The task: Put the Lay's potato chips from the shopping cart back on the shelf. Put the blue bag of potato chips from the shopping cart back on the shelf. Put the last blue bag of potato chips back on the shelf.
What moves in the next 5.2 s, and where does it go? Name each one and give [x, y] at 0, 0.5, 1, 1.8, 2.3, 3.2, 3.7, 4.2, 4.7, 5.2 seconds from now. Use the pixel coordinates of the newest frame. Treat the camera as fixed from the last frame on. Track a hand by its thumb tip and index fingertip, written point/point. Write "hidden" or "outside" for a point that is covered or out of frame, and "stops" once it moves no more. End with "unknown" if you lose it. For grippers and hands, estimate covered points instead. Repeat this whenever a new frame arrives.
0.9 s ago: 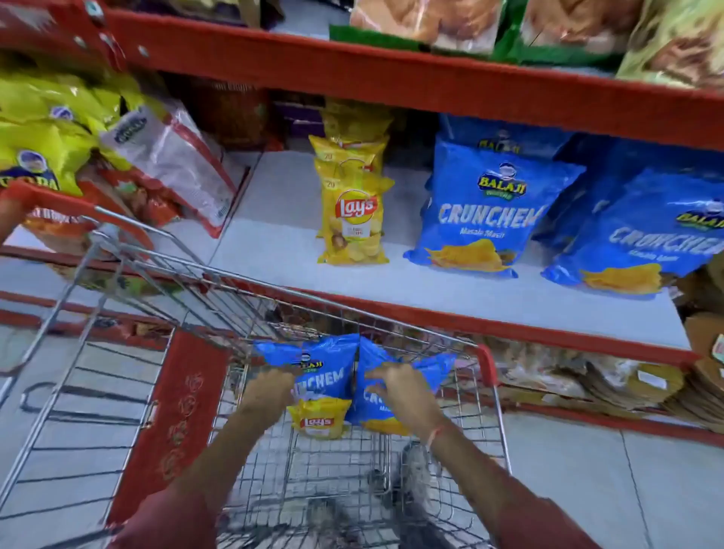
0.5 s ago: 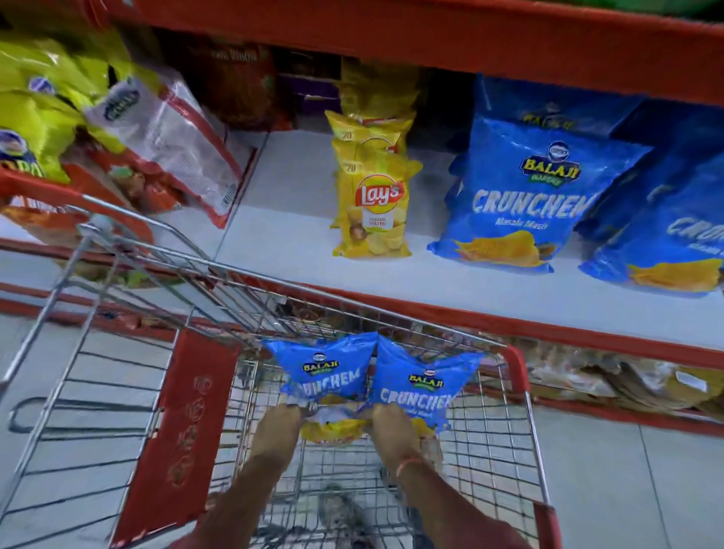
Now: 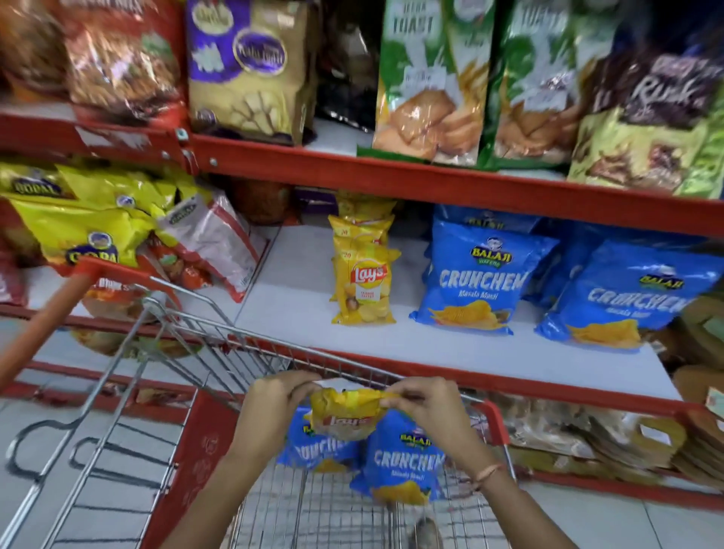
yellow Lay's chips bag: [345, 415] [396, 308] stops
blue Balaji Crunchem chips bag: [404, 458] [404, 458] [404, 458] [417, 466] [436, 439] [539, 325] stops
blue Balaji Crunchem chips bag: [315, 446] [315, 446] [315, 446] [315, 446] [315, 446] [315, 446] [315, 446] [321, 431] [338, 455] [487, 405]
left hand: [311, 386]/[316, 380] [368, 275]/[367, 272] [369, 374]/[363, 364] [372, 431]/[382, 419] [387, 398]/[389, 394] [502, 273]/[499, 267] [392, 342]/[380, 337] [271, 414]/[284, 388] [285, 427]/[293, 420] [428, 369]/[439, 363]
right hand: [383, 404]/[383, 399] [430, 280]/[430, 275] [451, 362]/[450, 359] [470, 443]/[460, 434] [512, 445]/[507, 415] [617, 280]/[612, 276] [440, 350]/[435, 338] [367, 409]/[351, 384] [407, 431]/[389, 417] [587, 386]/[579, 364]

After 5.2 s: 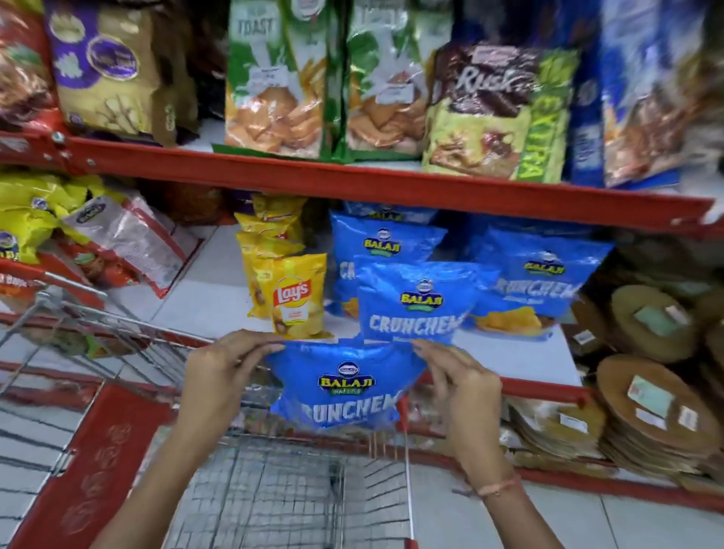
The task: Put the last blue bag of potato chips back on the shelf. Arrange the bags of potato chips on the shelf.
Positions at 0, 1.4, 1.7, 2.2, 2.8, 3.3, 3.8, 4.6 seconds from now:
yellow Lay's chips bag: [293, 297] [293, 297] [293, 297] [264, 300] [255, 300] stops
blue Balaji Crunchem chips bag: [416, 308] [416, 308] [416, 308] [416, 308] [416, 308] [386, 309] [378, 306] [378, 306]
blue Balaji Crunchem chips bag: [345, 388] [556, 331] [556, 331] [556, 331] [556, 331] [556, 331] [556, 331] [525, 329]
left hand: [268, 352]/[278, 346] [336, 244]/[334, 232] [261, 292]/[263, 261] [218, 256]/[237, 249] [339, 262]/[327, 258] [338, 247]/[341, 243] [404, 284]/[390, 257] [480, 276]/[475, 272]
right hand: [430, 367]/[417, 346] [430, 244]/[430, 226] [326, 239]/[316, 225] [289, 256]/[286, 260] [344, 264]/[355, 226] [438, 260]/[435, 258] [475, 272]/[486, 243] [600, 280]/[577, 275]

